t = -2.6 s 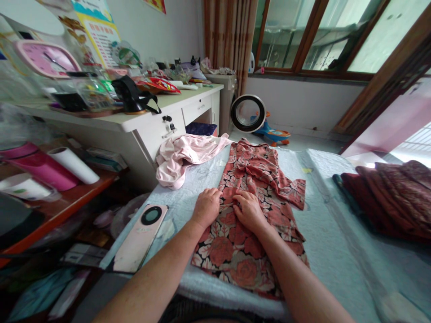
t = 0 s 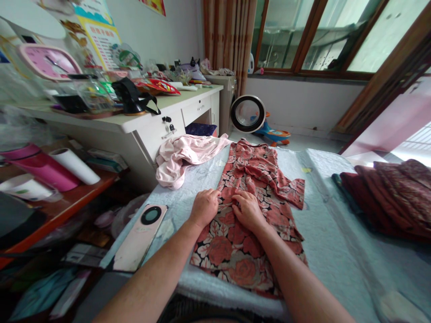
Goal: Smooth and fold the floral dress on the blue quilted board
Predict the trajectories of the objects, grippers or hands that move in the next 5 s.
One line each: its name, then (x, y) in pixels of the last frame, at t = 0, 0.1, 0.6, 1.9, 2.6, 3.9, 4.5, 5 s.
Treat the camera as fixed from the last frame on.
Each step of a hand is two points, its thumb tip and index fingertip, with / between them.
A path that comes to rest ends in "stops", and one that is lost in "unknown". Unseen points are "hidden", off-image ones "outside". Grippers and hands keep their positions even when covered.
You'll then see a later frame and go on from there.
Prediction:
left hand: (216, 199)/(221, 196) (216, 199)/(221, 196) (216, 199)/(220, 197) (217, 199)/(222, 195) (224, 201)/(228, 199) stops

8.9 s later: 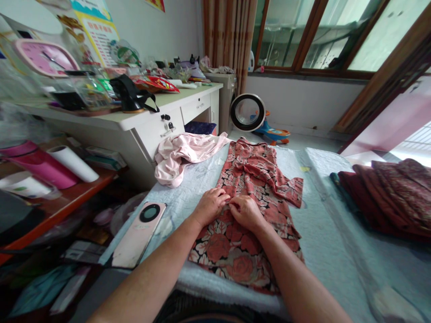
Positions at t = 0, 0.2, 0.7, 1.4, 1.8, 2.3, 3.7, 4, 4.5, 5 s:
left hand: (225, 202)/(230, 199) (227, 202)/(230, 199) (226, 202)/(230, 199) (226, 202)/(230, 199) (225, 202)/(230, 199) (226, 201)/(230, 199) (224, 199)/(228, 193) stops
right hand: (232, 205)/(229, 207) (232, 204)/(227, 204) (229, 207)/(226, 209) (231, 207)/(226, 211) (229, 210)/(229, 221) (235, 208)/(227, 210) (238, 202)/(232, 205) (239, 202)/(232, 203) (239, 202)/(233, 202) (253, 199)/(247, 197)

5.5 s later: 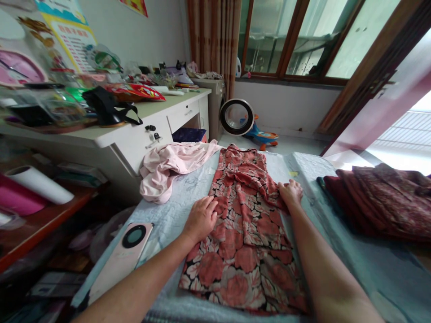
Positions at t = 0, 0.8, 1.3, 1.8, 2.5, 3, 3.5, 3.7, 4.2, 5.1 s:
red floral dress: (241, 223) (242, 210) (241, 208) (241, 207) (241, 210) (239, 209) (237, 212) (237, 212) (238, 213) (239, 209)
left hand: (215, 213)/(219, 204) (228, 169)/(229, 162) (237, 169)/(235, 162) (238, 165)/(238, 164) (233, 164)/(235, 158) (229, 165)/(231, 158) (229, 165)/(231, 160) (228, 166)/(231, 159) (228, 165)/(230, 160) (233, 160)/(232, 157)
right hand: (281, 183)/(287, 181) (291, 181)/(293, 182) (299, 185)/(300, 183) (293, 176)/(294, 172) (236, 209)/(232, 206) (231, 216)/(224, 210) (253, 186)/(252, 185) (249, 185)/(248, 183) (252, 186)/(251, 187) (253, 187)/(248, 185)

